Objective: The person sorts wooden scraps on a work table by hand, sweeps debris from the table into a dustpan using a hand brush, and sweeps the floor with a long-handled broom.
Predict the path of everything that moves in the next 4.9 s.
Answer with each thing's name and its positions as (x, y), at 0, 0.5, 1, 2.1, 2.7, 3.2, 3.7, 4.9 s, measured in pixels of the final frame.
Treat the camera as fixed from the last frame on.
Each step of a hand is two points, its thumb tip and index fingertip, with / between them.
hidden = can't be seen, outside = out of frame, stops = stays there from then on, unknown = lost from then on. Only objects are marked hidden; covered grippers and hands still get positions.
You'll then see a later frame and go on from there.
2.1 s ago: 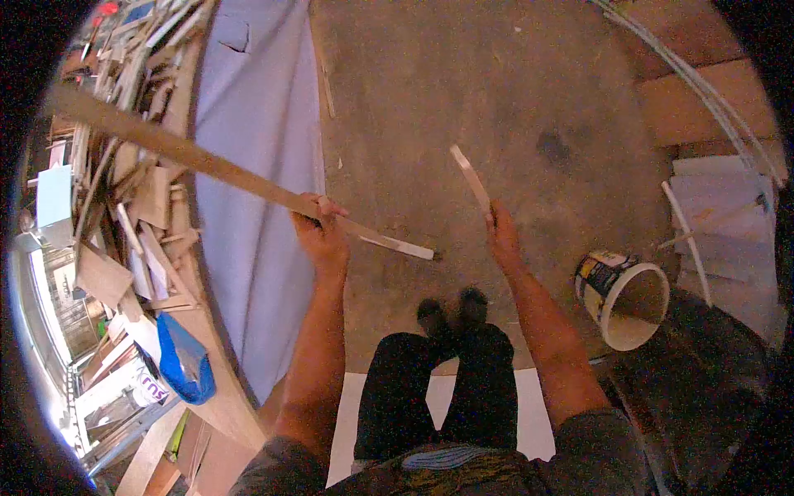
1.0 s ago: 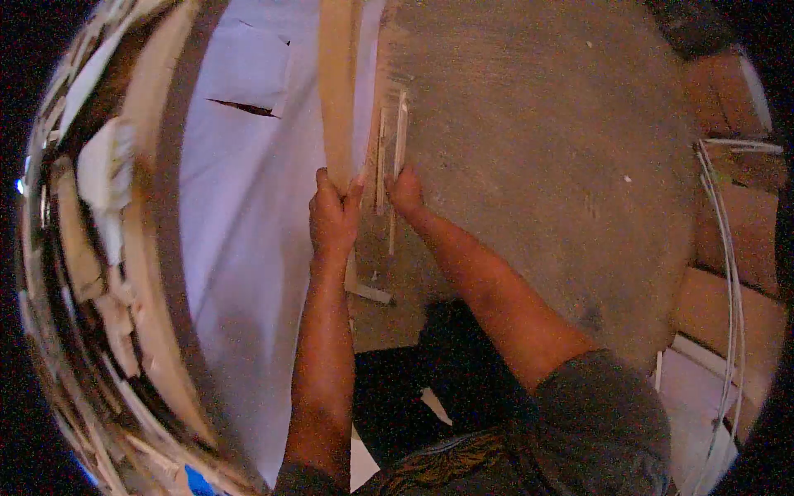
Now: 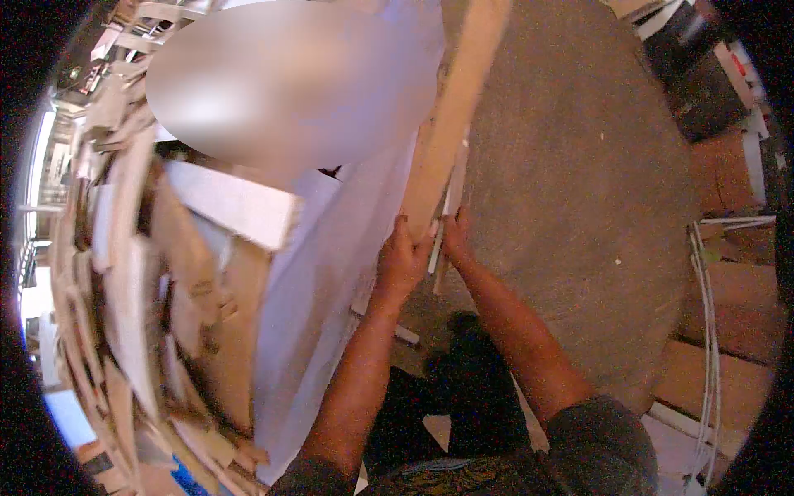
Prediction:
long-handled wooden broom: (418, 211) (149, 233) hidden hidden hidden outside outside outside
bunch of thin wood strips: (452, 215) (347, 98) hidden hidden hidden hidden hidden hidden
left hand: (429, 232)/(403, 220) (146, 410)/(170, 263) unknown
right hand: (446, 215)/(453, 206) (311, 214)/(358, 73) unknown

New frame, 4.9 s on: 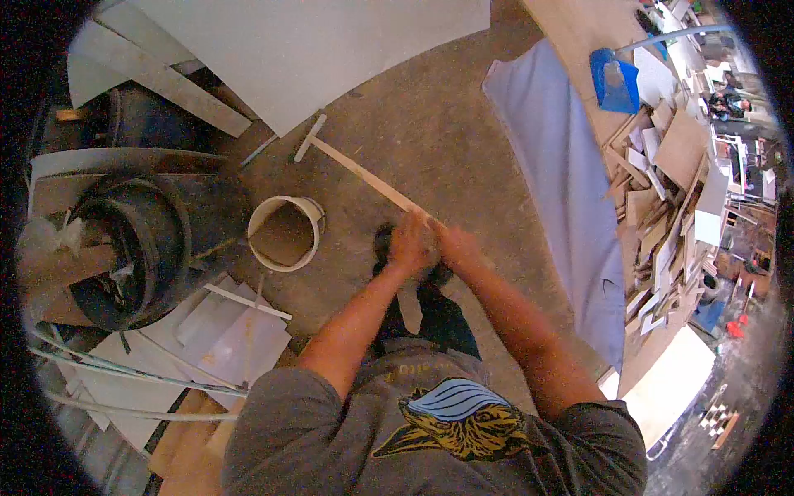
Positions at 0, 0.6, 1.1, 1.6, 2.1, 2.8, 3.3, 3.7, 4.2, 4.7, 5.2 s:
long-handled wooden broom: (387, 191) (460, 220) (407, 149) (401, 138) (444, 198) (475, 277) (381, 264) (393, 251) (403, 234) (444, 285) (396, 219)
left hand: (427, 247)/(419, 212) (484, 289)/(503, 265) (418, 199)/(410, 164) (417, 206)/(420, 169) (456, 254)/(462, 221) (483, 320)/(488, 295) (382, 243)/(378, 241) (397, 245)/(383, 236) (405, 245)/(393, 228) (446, 291)/(436, 278) (399, 222)/(396, 225)
right hand: (438, 239)/(432, 222) (526, 300)/(522, 285) (444, 193)/(440, 183) (437, 179)/(433, 172) (500, 277)/(495, 262) (509, 348)/(514, 331) (415, 309)/(404, 310) (417, 279)/(406, 275) (406, 270)/(401, 266) (452, 310)/(446, 315) (395, 246)/(393, 240)

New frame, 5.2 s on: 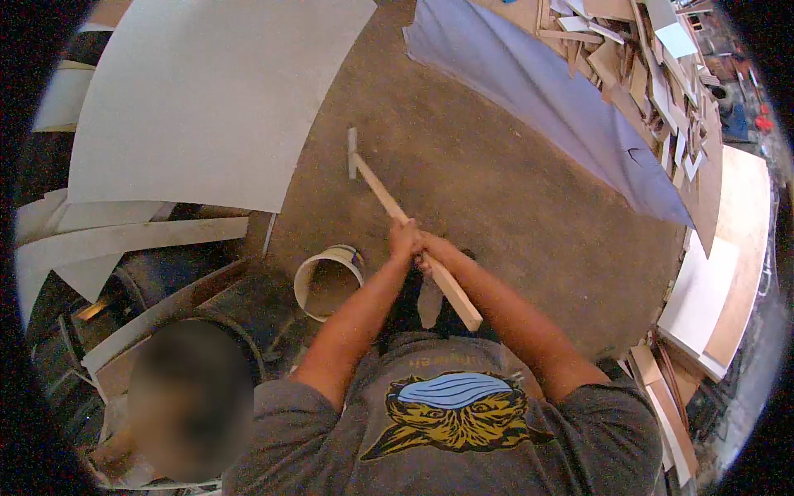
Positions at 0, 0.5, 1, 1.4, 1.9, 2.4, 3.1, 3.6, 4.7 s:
long-handled wooden broom: (402, 221) (398, 188) (429, 165) (394, 146) (368, 117) (421, 132) (496, 122) (469, 91) (533, 170)
left hand: (409, 221)/(410, 224) (372, 199)/(375, 204) (378, 142)/(380, 149) (332, 130)/(334, 141) (363, 116)/(366, 120) (359, 103)/(362, 111) (436, 84)/(429, 91) (454, 81)/(444, 92) (470, 112)/(459, 117)
right hand: (411, 245)/(407, 241) (420, 198)/(413, 198) (436, 183)/(434, 186) (402, 154)/(398, 160) (374, 135)/(372, 136) (420, 138)/(418, 145) (503, 130)/(494, 133) (482, 104)/(474, 104) (540, 180)/(531, 180)

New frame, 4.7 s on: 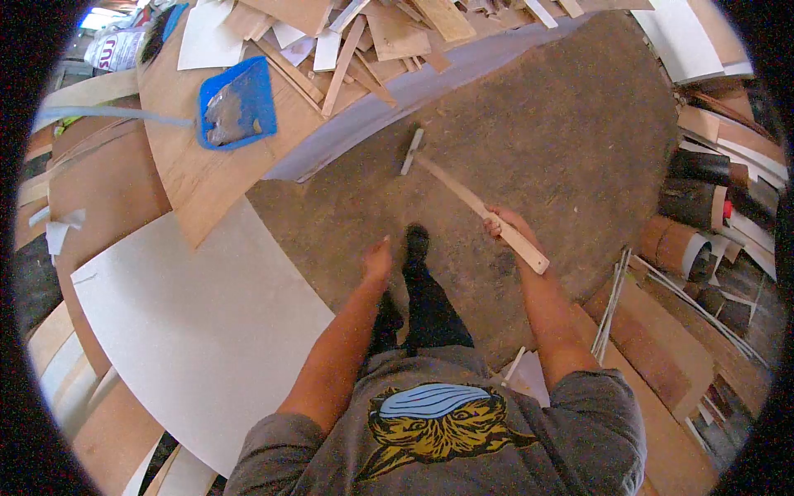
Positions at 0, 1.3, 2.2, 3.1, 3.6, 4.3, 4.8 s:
long-handled wooden broom: (476, 206) (375, 323) (388, 316) (358, 321) (345, 308) (303, 339) (296, 304)
left hand: (387, 238)/(386, 241) (364, 318)/(365, 311) (373, 310)/(384, 312) (323, 350)/(324, 355) (311, 342)/(312, 345) (282, 356)/(285, 356) (274, 345)/(279, 343)
right hand: (489, 210)/(484, 213) (399, 346)/(402, 344) (416, 347)/(415, 350) (359, 330)/(360, 329) (345, 315)/(344, 310) (301, 349)/(301, 335) (288, 307)/(291, 300)

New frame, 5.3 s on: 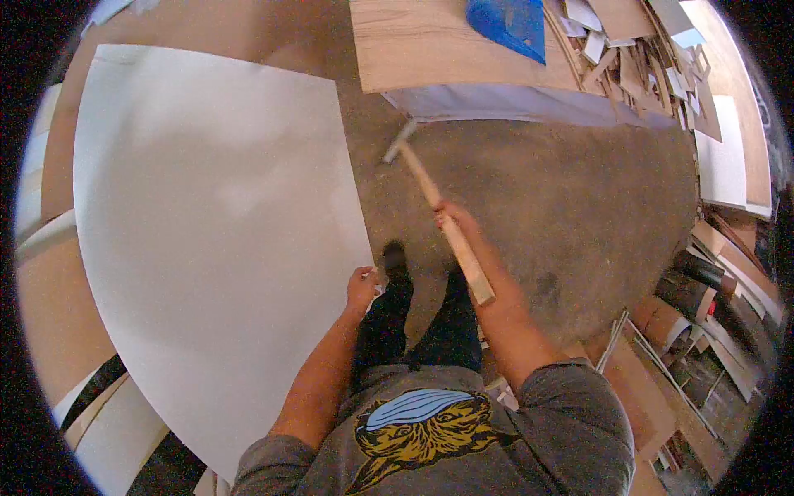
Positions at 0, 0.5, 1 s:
long-handled wooden broom: (437, 205) (435, 210) (492, 225)
left hand: (375, 269)/(374, 270) (403, 258)/(400, 261) (423, 253)/(418, 254)
right hand: (439, 209)/(438, 210) (435, 216)/(433, 216) (489, 232)/(490, 230)

